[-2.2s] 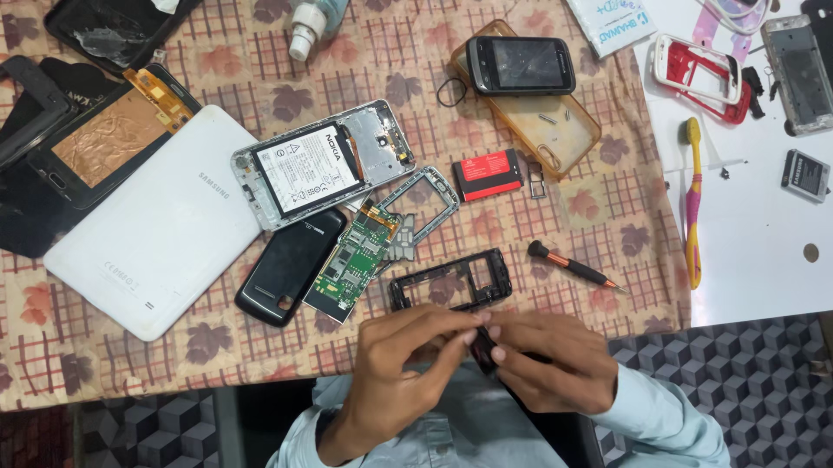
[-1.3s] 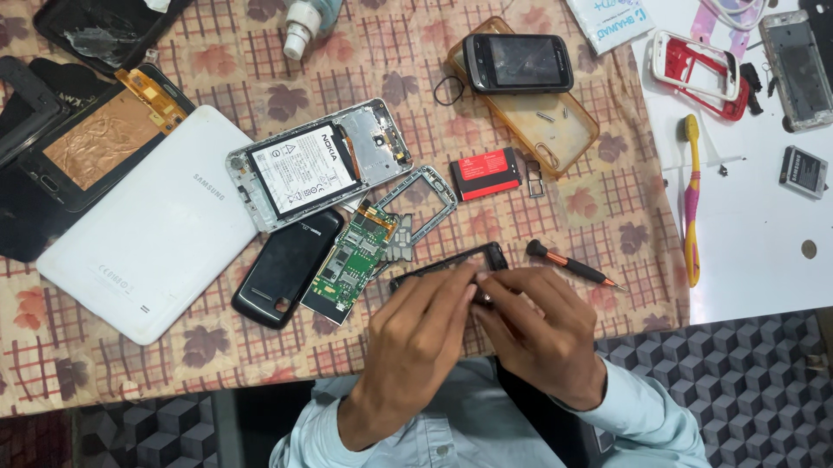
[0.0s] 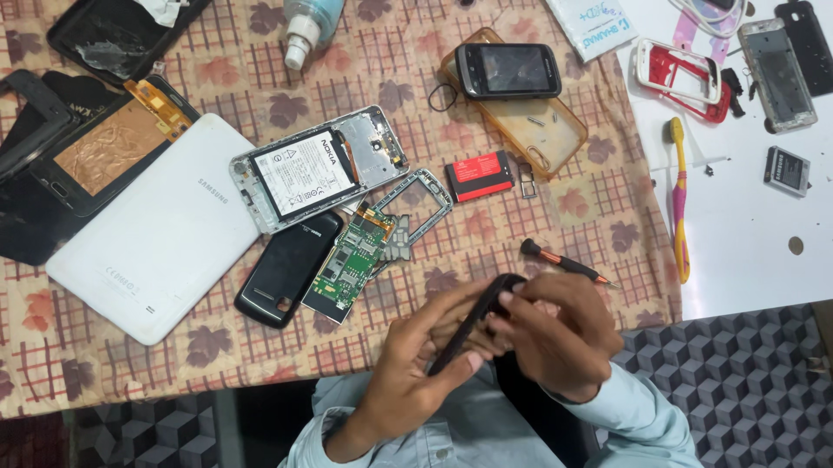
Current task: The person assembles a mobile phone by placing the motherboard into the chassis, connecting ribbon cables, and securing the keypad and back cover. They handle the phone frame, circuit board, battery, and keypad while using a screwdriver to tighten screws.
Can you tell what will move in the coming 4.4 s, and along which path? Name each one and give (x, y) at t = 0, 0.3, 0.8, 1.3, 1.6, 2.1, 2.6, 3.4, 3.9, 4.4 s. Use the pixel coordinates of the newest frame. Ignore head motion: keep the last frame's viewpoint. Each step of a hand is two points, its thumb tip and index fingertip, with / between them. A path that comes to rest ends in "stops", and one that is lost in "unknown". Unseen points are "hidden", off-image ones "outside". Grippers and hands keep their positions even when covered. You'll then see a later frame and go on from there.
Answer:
black plastic phone chassis: (471, 322) (492, 341) (495, 358) (489, 353) (488, 343) (481, 277) (475, 277) (447, 293) stops
green circuit board with screen: (348, 265) (348, 265) (348, 265) (348, 265) (348, 265) (348, 265) (348, 265) (348, 265) (342, 267) (374, 256)
small black speaker module: (505, 289) (528, 333) hidden hidden hidden (486, 267) (491, 270) (483, 288) stops
left hand: (478, 358)/(485, 286) (474, 371)/(501, 317) (495, 361)/(484, 339) (469, 343)/(461, 331) (469, 327)/(461, 315) (485, 295)/(464, 232) (468, 314)/(465, 253) (353, 315)/(334, 268) (326, 306)/(316, 274) (338, 291)/(322, 256)
right hand: (489, 310)/(512, 292) (527, 337)/(552, 299) (495, 348)/(502, 325) (503, 350)/(512, 319) (501, 328)/(500, 308) (497, 277)/(490, 250) (487, 292)/(501, 245) (463, 331)/(452, 298) (372, 269)/(334, 249) (372, 241)/(344, 237)

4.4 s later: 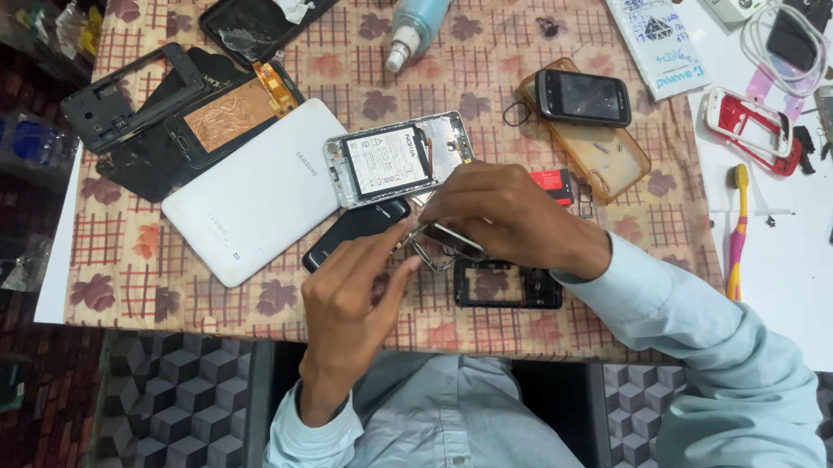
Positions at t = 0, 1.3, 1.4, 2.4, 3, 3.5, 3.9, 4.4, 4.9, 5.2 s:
black plastic phone chassis: (508, 285) (508, 285) (508, 285) (508, 285) (508, 285) (508, 285) (508, 285) (523, 276) (555, 277) (583, 273)
green circuit board with screen: (442, 239) (490, 282) (505, 289) (509, 284) (506, 287) (509, 289) (517, 283) (553, 273) (612, 271) (636, 269)
left hand: (412, 259)/(405, 225) (460, 299)/(476, 257) (475, 306)/(494, 276) (489, 303)/(504, 281) (502, 312)/(511, 285) (497, 319)/(519, 268) (476, 314)/(494, 265) (483, 320)/(503, 255) (504, 301)/(543, 264) (534, 301)/(555, 267)
right hand: (447, 222)/(425, 213) (548, 285)/(540, 267) (549, 303)/(548, 278) (541, 305)/(538, 289) (531, 318)/(535, 288) (533, 316)/(543, 278) (541, 312)/(557, 276) (589, 308)/(600, 267) (650, 305)/(652, 276) (683, 306)/(667, 287)

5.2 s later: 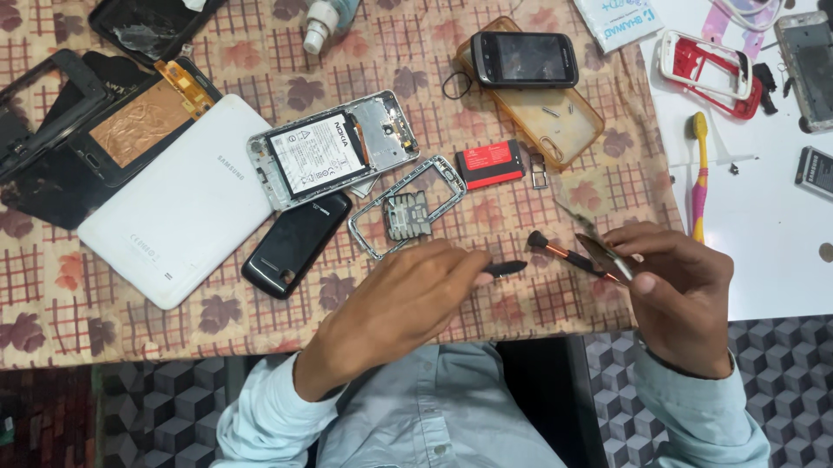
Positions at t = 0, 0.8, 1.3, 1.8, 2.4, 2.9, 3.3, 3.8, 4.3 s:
black plastic phone chassis: (495, 269) (431, 248) (409, 253) (403, 260) (369, 263) (338, 257) (369, 265) (398, 266) (392, 270)
green circuit board with screen: (595, 239) (598, 229) (589, 230) (585, 226) (595, 209) (569, 208) (542, 225) (540, 263) (443, 300)
left hand: (473, 293)/(491, 255) (405, 225)/(439, 223) (378, 225)/(417, 217) (368, 238)/(414, 217) (344, 254)/(371, 234) (305, 259)/(318, 224) (352, 283)/(358, 268) (367, 255)/(389, 232) (357, 251)/(401, 232)
right hand: (638, 277)/(624, 257) (645, 262)/(617, 245) (630, 258)/(602, 246) (627, 253)/(599, 244) (631, 245)/(618, 225) (594, 243)/(614, 211) (569, 254)/(584, 225) (582, 277)/(562, 259) (487, 280)/(482, 283)

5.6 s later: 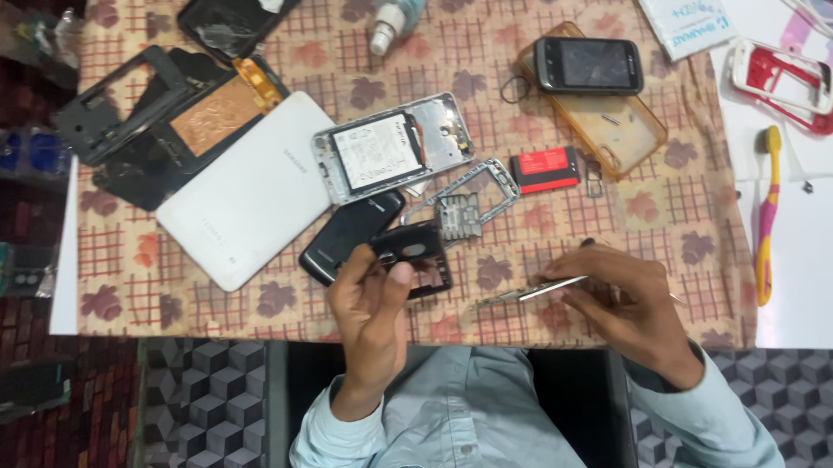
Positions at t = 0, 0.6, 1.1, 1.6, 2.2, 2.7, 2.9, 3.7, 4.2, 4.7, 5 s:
black plastic phone chassis: (410, 261) (427, 262) (467, 267) (429, 264) (375, 294) (407, 272) (438, 276) (509, 281) (434, 250) (400, 269) (376, 258)
green circuit board with screen: (534, 290) (511, 302) (515, 298) (504, 300) (494, 304) stops
small black speaker module: hidden hidden (476, 261) hidden hidden hidden hidden (487, 326) (397, 284) (369, 298) (349, 291)
left hand: (405, 269)/(405, 253) (423, 276)/(416, 252) (458, 285)/(456, 253) (412, 259)/(414, 235) (330, 268)/(356, 269) (405, 278)/(396, 264) (439, 286)/(431, 271) (440, 300)/(444, 264) (394, 286)/(388, 241) (365, 292)/(365, 257) (347, 283)/(340, 246)
right hand: (561, 296)/(553, 273) (562, 297)/(549, 283) (567, 295)/(556, 284) (569, 290)/(559, 277) (563, 283)/(549, 275) (552, 293)/(532, 270) (533, 291)/(537, 269) (501, 341)/(498, 335) (521, 329)/(496, 316) (504, 225)/(472, 189) (510, 227)/(480, 196)

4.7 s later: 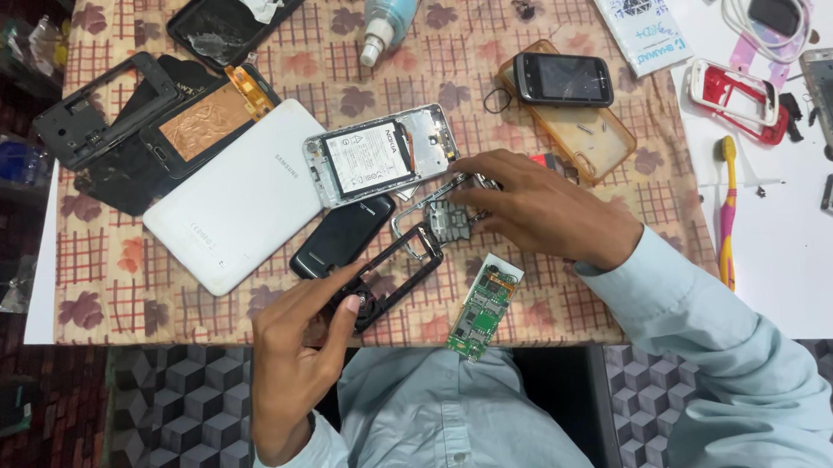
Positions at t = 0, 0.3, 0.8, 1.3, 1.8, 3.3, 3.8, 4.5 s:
black plastic phone chassis: (388, 274) (364, 264) (364, 258) (388, 258) (446, 256) (454, 238) stops
silver phone front frame: (442, 208) (446, 198) (466, 206) (500, 184) (501, 195) (379, 249) (381, 271) (414, 267)
grey phone keypad: (449, 221) (447, 217) (458, 214) (468, 204) (472, 197) stops
small black speaker module: (357, 303) (337, 296) (337, 287) (362, 278) hidden (425, 251) (425, 251) hidden
left hand: (352, 297)/(353, 262) (334, 289)/(328, 251) (326, 281)/(323, 247) (362, 273)/(357, 233) (406, 266)/(412, 230) (396, 293)/(370, 208) (365, 292)/(391, 226) (428, 305)/(407, 213)
right hand: (487, 233)/(457, 198) (493, 235)/(464, 204) (505, 222)/(494, 205) (541, 157)/(527, 152) (543, 195)/(532, 166) (502, 357)/(460, 320) (503, 333)/(470, 290) (495, 319)/(494, 271)

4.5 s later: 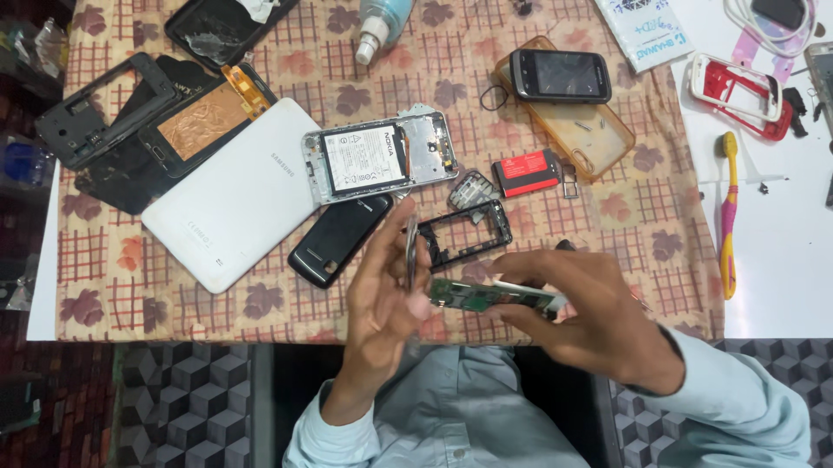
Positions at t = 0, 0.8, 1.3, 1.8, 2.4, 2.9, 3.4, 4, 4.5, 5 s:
green circuit board with screen: (492, 298) (453, 312) (465, 270) (455, 306) (434, 303) (422, 302) (414, 302) (388, 293) (402, 305) (486, 386)
silver phone front frame: (413, 264) (380, 282) (391, 290) (412, 293) (432, 299) (419, 300) (412, 300) (384, 291) (397, 304) (487, 384)
left hand: (427, 302)/(406, 209) (424, 282)/(408, 215) (420, 277)/(406, 224) (409, 299)/(449, 232) (401, 285)/(446, 267) (396, 292)/(442, 238) (361, 300)/(429, 243) (320, 295)/(401, 226) (381, 336)/(403, 268) (470, 381)/(479, 369)
right hand: (494, 316)/(494, 268) (475, 387)/(472, 304) (501, 286)/(534, 241) (485, 284)/(476, 241) (449, 288)/(439, 255) (454, 294)/(430, 268) (398, 360)/(413, 281) (439, 359)/(420, 336) (439, 360)/(437, 339) (477, 373)/(494, 346)

